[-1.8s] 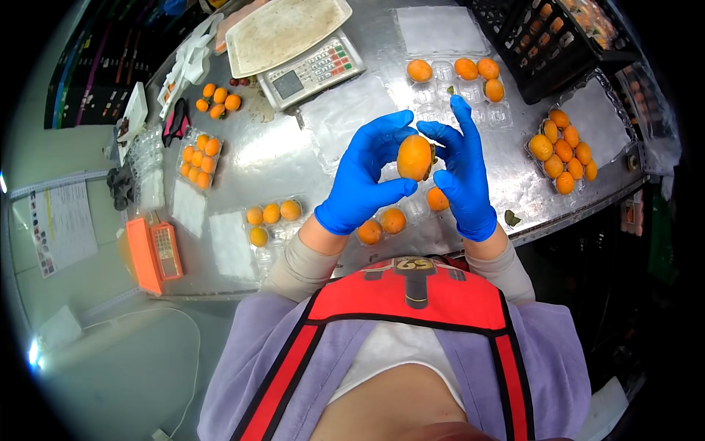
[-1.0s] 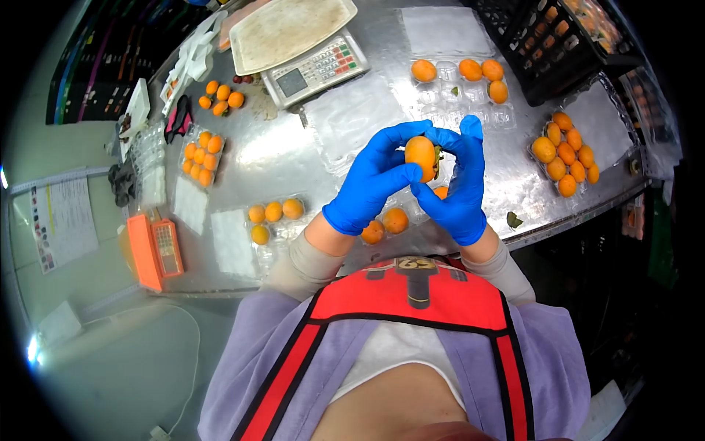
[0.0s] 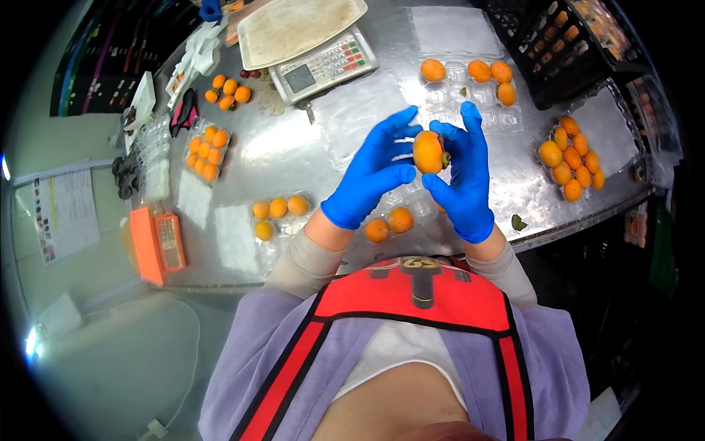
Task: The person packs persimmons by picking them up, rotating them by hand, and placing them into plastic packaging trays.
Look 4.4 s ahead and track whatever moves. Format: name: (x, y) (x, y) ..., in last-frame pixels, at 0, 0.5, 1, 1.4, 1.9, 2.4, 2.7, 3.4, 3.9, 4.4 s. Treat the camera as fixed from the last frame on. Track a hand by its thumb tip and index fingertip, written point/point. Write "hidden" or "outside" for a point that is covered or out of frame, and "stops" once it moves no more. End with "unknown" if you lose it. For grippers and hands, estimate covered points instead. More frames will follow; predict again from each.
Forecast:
orange persimmon: (428, 152) (409, 151) (293, 135) (202, 154) (198, 130) (204, 127) stops
orange persimmon: (446, 197) (446, 197) (446, 197) (446, 197) (446, 197) (446, 197) (446, 197) (450, 179) (449, 166) (441, 167)
left hand: (416, 173)/(410, 115) (406, 168)/(411, 129) (312, 144)/(285, 120) (209, 150)/(193, 154) (204, 128)/(195, 130) (247, 108)/(233, 94) (424, 203)/(434, 171) (449, 202)/(453, 156) (440, 179)/(432, 129) (434, 161)/(442, 140)
right hand: (428, 179)/(466, 110) (417, 181)/(449, 113) (441, 148)/(455, 105) (431, 138)/(441, 100) (447, 141)/(461, 107) (466, 172)/(481, 142) (473, 174)/(486, 144) (476, 174)/(475, 141) (448, 189)/(473, 130) (438, 187)/(468, 130)

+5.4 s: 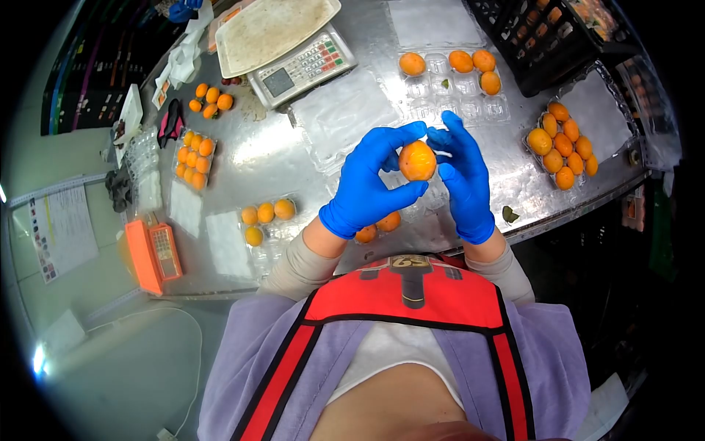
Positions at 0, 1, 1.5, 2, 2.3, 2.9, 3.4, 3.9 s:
orange persimmon: (418, 161) (413, 150) (409, 144) (416, 149) (410, 144) (419, 150) (426, 153) (426, 161)
left hand: (421, 186)/(419, 129) (418, 173)/(410, 124) (395, 138)/(403, 131) (413, 174)/(412, 120) (413, 169)/(406, 118) (422, 174)/(400, 104) (423, 168)/(429, 112) (427, 177)/(429, 109)
right hand: (441, 165)/(450, 119) (441, 169)/(473, 112) (407, 167)/(441, 101) (423, 165)/(437, 104) (440, 151)/(434, 106) (451, 150)/(432, 106) (433, 151)/(445, 107) (435, 141)/(434, 113)

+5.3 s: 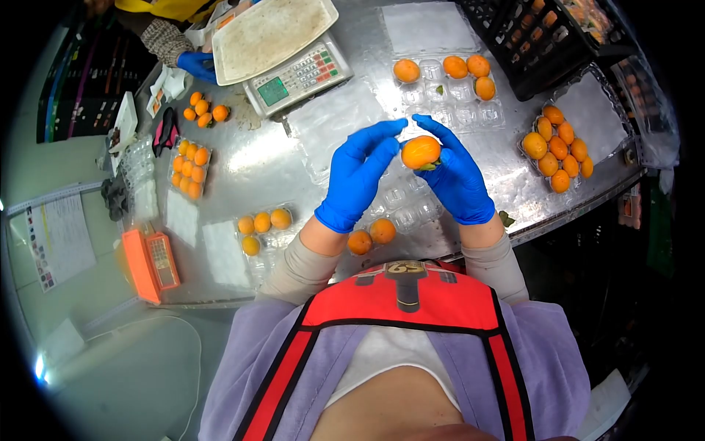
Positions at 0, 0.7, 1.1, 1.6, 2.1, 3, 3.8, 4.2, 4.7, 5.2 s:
orange persimmon: (421, 153) (407, 151) (408, 152) (412, 157) (405, 148) (397, 144) (330, 123) (246, 131) (187, 143) (166, 164)
left hand: (393, 143)/(398, 129) (416, 180)/(404, 124) (416, 179)/(403, 126) (418, 176)/(413, 131) (419, 170)/(399, 126) (399, 167)/(385, 124) (340, 143)/(313, 106) (256, 135)/(243, 129) (194, 141)/(182, 146) (170, 161)/(164, 168)
right hand: (444, 150)/(421, 121) (424, 154)/(425, 119) (416, 160)/(432, 117) (427, 152)/(429, 116) (445, 137)/(439, 109) (430, 128)/(412, 113) (404, 111)/(399, 97) (394, 118)/(389, 104) (389, 118)/(385, 106) (383, 114)/(379, 104)

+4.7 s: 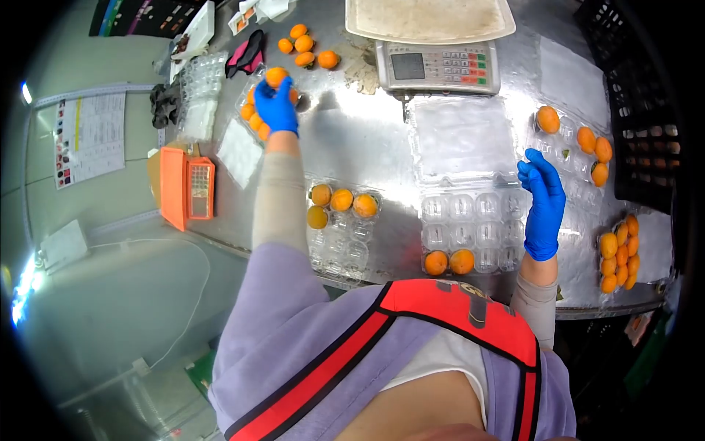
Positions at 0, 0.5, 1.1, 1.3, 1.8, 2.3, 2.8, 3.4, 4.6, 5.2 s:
orange persimmon: (277, 78) (239, 89) hidden hidden hidden hidden hidden hidden hidden hidden
closed labeled plastic box of persimmons: hidden (515, 19) (534, 53) (533, 48) (582, 197) (591, 327) (586, 387) hidden hidden hidden
left hand: (287, 79)/(269, 79) (245, 88)/(235, 93) (251, 66)/(236, 67) (296, 58)/(276, 46) (552, 224)/(557, 180) (571, 339)/(597, 304) (570, 380)/(595, 385) unknown
right hand: (531, 172)/(530, 155) (522, 159)/(519, 144) (569, 106)/(549, 86) (572, 73)/(556, 55) (594, 264)/(596, 224) (605, 399)/(628, 386) (576, 398)/(608, 390) unknown

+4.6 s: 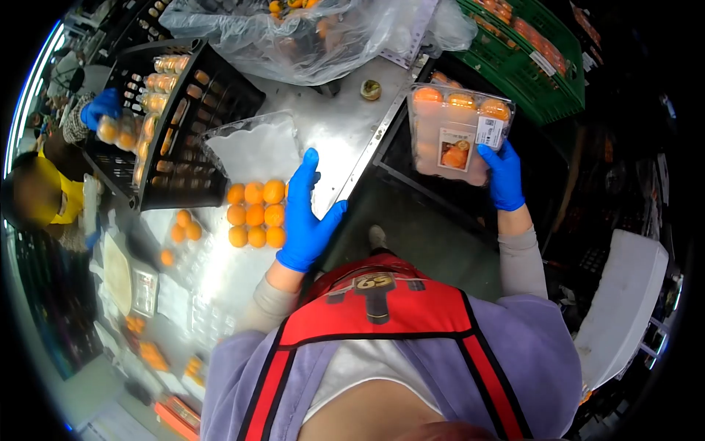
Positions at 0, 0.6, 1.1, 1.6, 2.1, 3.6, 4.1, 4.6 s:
closed labeled plastic box of persimmons: (458, 132) (450, 119) (279, 189) (224, 276) (224, 293) (445, 105) (451, 105) (434, 123)
left hand: (342, 204)/(314, 158) (329, 209)/(299, 172) (266, 260)/(242, 225) (215, 321)/(203, 302) (201, 330)/(203, 312) (311, 217)/(300, 197) (312, 234)/(297, 210) (266, 309)/(252, 292)
right hand: (482, 146)/(484, 131) (476, 134)/(477, 115) (307, 177)/(295, 172) (232, 257)/(229, 253) (228, 275)/(225, 273) (452, 107)/(458, 91) (457, 105)/(460, 88) (413, 98)/(422, 78)

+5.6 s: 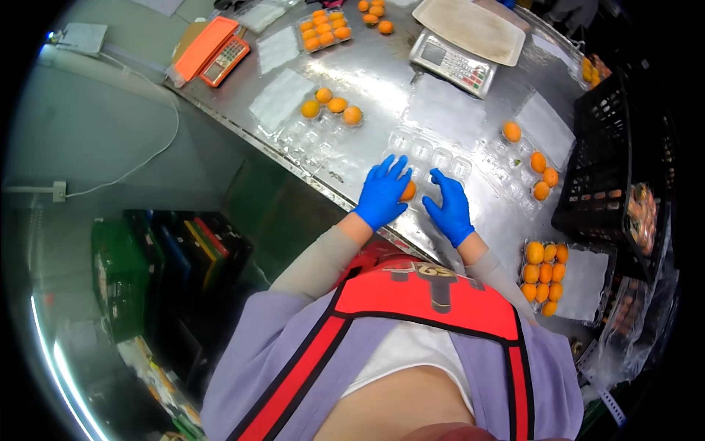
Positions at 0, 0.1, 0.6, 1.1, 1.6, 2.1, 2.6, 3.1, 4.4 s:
orange persimmon: (408, 191) (408, 191) (415, 174) (446, 148) (460, 148) (455, 144) (456, 146) (453, 151) (525, 147)
left hand: (405, 204)/(410, 171) (404, 202)/(412, 176) (410, 188)/(419, 160) (448, 170)/(454, 117) (444, 150)/(457, 118) (452, 164)/(448, 105) (452, 168)/(450, 102) (443, 129)/(451, 111) (390, 191)/(392, 155)
right hand: (426, 200)/(433, 170) (429, 204)/(436, 175) (447, 188)/(456, 162) (454, 154)/(454, 130) (450, 169)/(480, 127) (459, 169)/(501, 118) (465, 159)/(476, 118) (451, 164)/(473, 121) (522, 155)/(531, 151)

